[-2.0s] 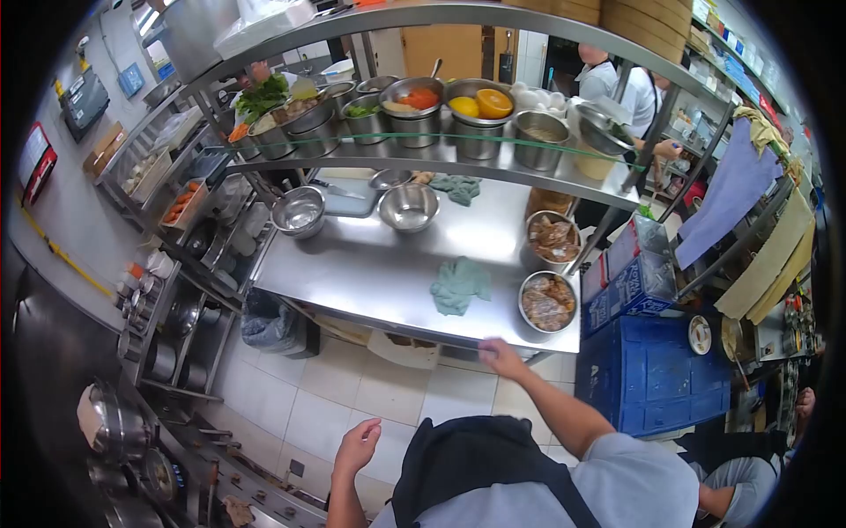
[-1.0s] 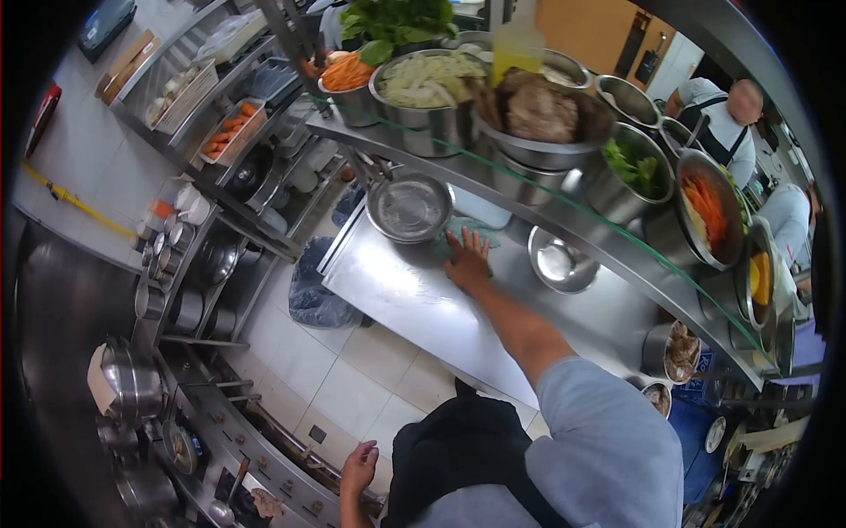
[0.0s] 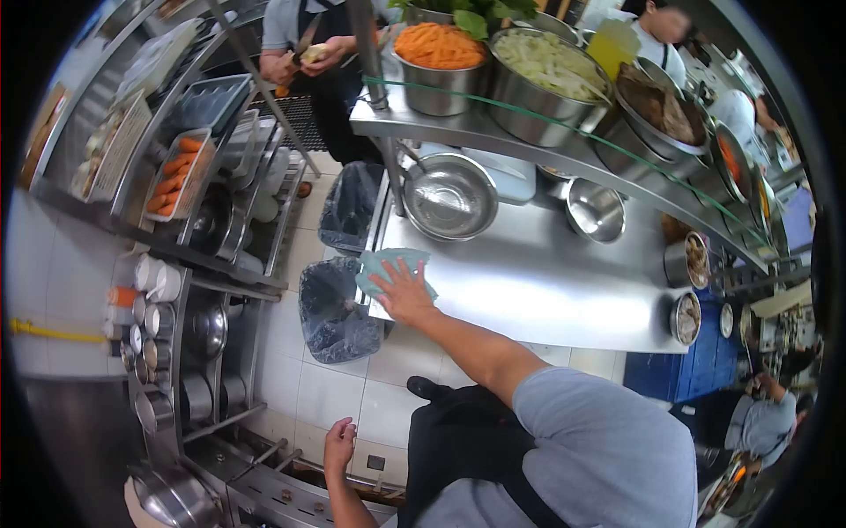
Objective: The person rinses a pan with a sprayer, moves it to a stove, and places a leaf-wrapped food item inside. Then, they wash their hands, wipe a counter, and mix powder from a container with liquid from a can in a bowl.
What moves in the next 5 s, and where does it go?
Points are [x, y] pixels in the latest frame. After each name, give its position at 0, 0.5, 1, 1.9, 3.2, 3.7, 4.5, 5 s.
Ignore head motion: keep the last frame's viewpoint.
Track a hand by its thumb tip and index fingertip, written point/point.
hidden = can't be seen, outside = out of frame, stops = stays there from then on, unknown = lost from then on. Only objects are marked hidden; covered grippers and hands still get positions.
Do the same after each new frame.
green cloth: [394, 271] [570, 274] [643, 270] [630, 295] [666, 303] [659, 298] [640, 288] [610, 276]
steel mixing bowl: [595, 210] [595, 210] [595, 210] [595, 210] [583, 296] [566, 300] [537, 308] [597, 275]
left hand: [352, 427]/[351, 421] [376, 410]/[376, 403] [419, 420]/[417, 415] [438, 399]/[435, 398] [506, 385]/[495, 371] unknown
right hand: [383, 298]/[375, 276] [547, 286]/[558, 265] [621, 271]/[633, 260] [602, 316]/[610, 294] [605, 340]/[612, 327] unknown

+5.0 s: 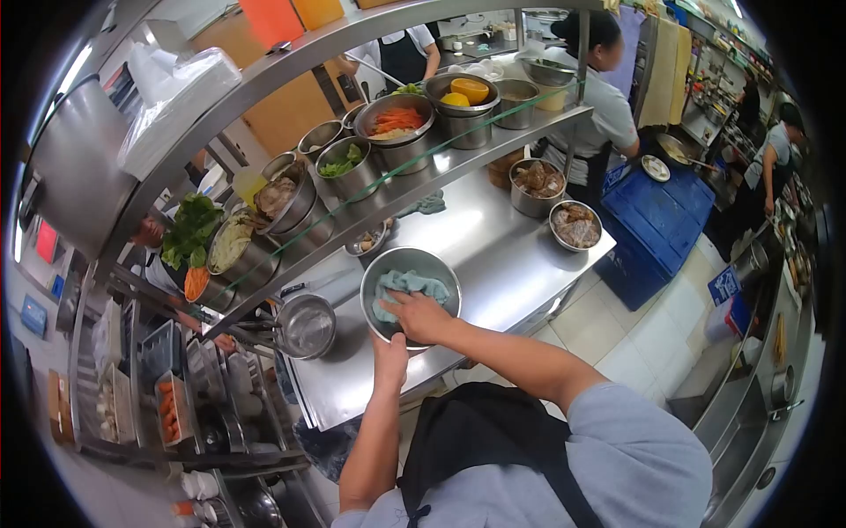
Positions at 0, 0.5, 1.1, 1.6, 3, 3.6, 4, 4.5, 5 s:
green cloth: [408, 292] [429, 276] [487, 281] [491, 290] stops
steel mixing bowl: [410, 297] [401, 299] [388, 343] stops
left hand: [402, 339]/[387, 314] [384, 341]/[353, 312] [384, 367]/[376, 369] unknown
right hand: [405, 321]/[382, 306] [421, 315]/[409, 310] [455, 322]/[445, 313] outside [239, 466]/[241, 465] outside [559, 497]/[560, 506] [643, 459]/[641, 469] [695, 474]/[694, 476]

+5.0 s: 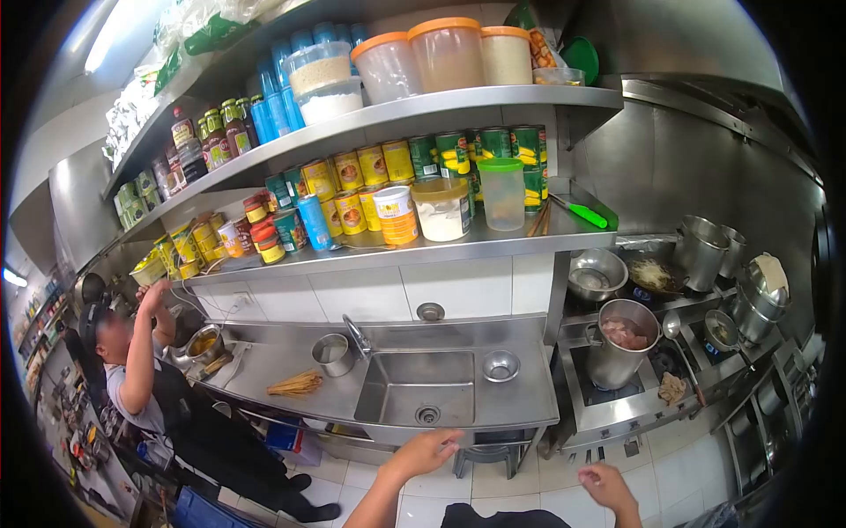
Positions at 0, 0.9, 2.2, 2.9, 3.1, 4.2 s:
clear plastic tub for white powder: [330, 103] [330, 103] [314, 67] [479, 311] [550, 367] hidden
clear round plastic lid: [329, 88] [329, 88] [307, 49] [477, 306] [551, 363] hidden
lidded plastic tub of beige grains: [321, 67] [325, 64] [268, 80] [333, 100] [333, 100] hidden
left hand: [456, 448]/[460, 433] [334, 69]/[295, 48] [259, 79]/[242, 76] [424, 267]/[436, 232] [536, 338]/[558, 327] unknown
right hand: [584, 478]/[582, 474] [584, 366]/[579, 360] [302, 61]/[334, 43] [481, 358]/[504, 339] [552, 410]/[598, 373] unknown

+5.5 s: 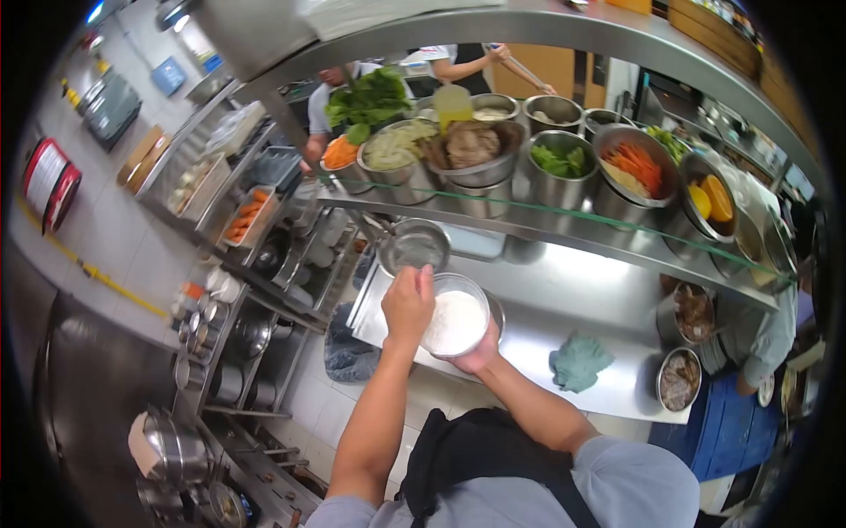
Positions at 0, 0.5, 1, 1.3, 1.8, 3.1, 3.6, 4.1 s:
clear plastic tub for white powder: [453, 318] [489, 317] [475, 318] [463, 323] [460, 313] [452, 319] [390, 335] [324, 346]
clear round plastic lid: [449, 313] [471, 305] [369, 341] [351, 350] [347, 350] [415, 312] [389, 332] [319, 344]
left hand: [429, 270]/[420, 283] [447, 268]/[438, 280] [329, 322]/[336, 337] [310, 335]/[322, 349] [308, 335]/[319, 349] [384, 299]/[387, 307] [364, 331]/[369, 323] [304, 371]/[307, 386]
right hand: [489, 305]/[448, 298] [524, 306]/[490, 298] [495, 296]/[476, 297] [474, 299]/[464, 306] [439, 318]/[471, 293] [477, 300]/[448, 296] [417, 306]/[413, 314] [526, 333]/[519, 337]

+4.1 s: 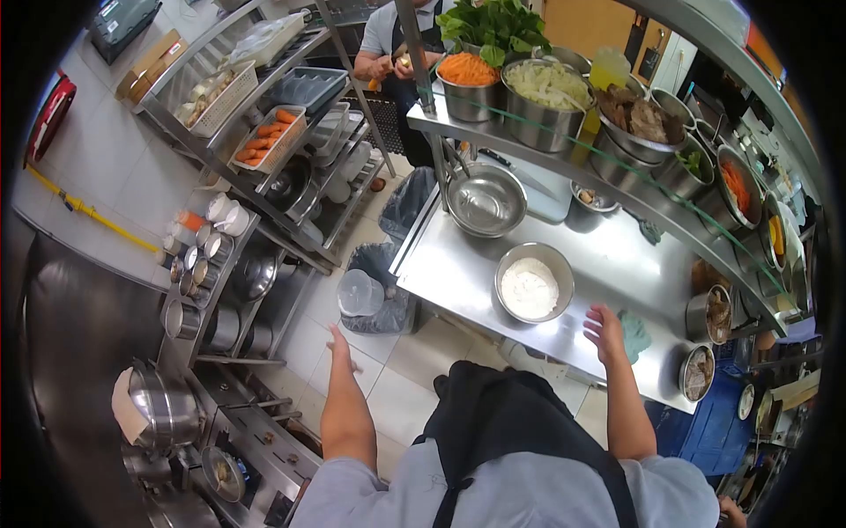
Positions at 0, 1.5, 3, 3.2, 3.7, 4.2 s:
steel mixing bowl: [534, 282] [613, 315] [673, 360] [649, 336] [605, 316] [605, 309]
left hand: [337, 324]/[334, 341] [416, 400]/[416, 400] [456, 393]/[455, 393] [460, 390]/[459, 389] [468, 383]/[468, 381] [469, 376]/[472, 373]
right hand: [603, 306]/[592, 308] [622, 345]/[622, 334] [714, 394]/[700, 375] [682, 373]/[673, 358] [615, 348]/[615, 340] [606, 421]/[602, 424]

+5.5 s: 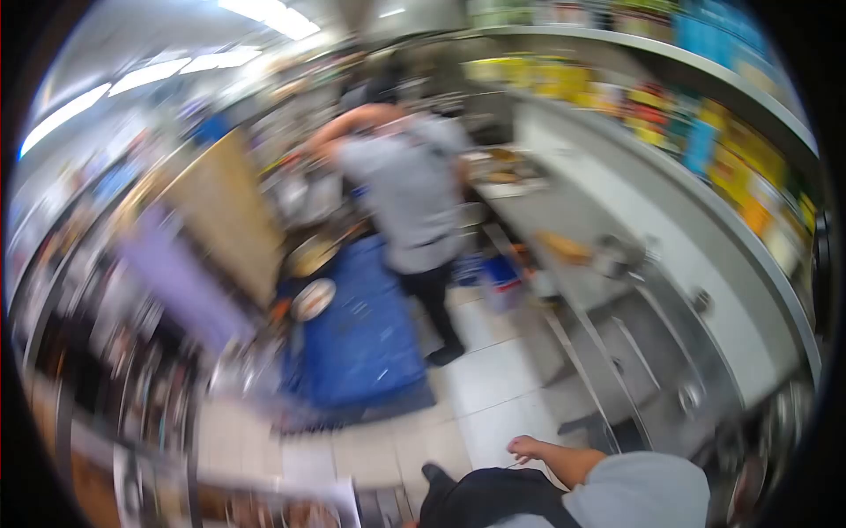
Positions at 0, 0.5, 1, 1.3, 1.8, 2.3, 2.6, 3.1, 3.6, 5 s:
slim blue can: [701, 143] [701, 143] [697, 137] [642, 136] [401, 508] outside outside outside outside outside

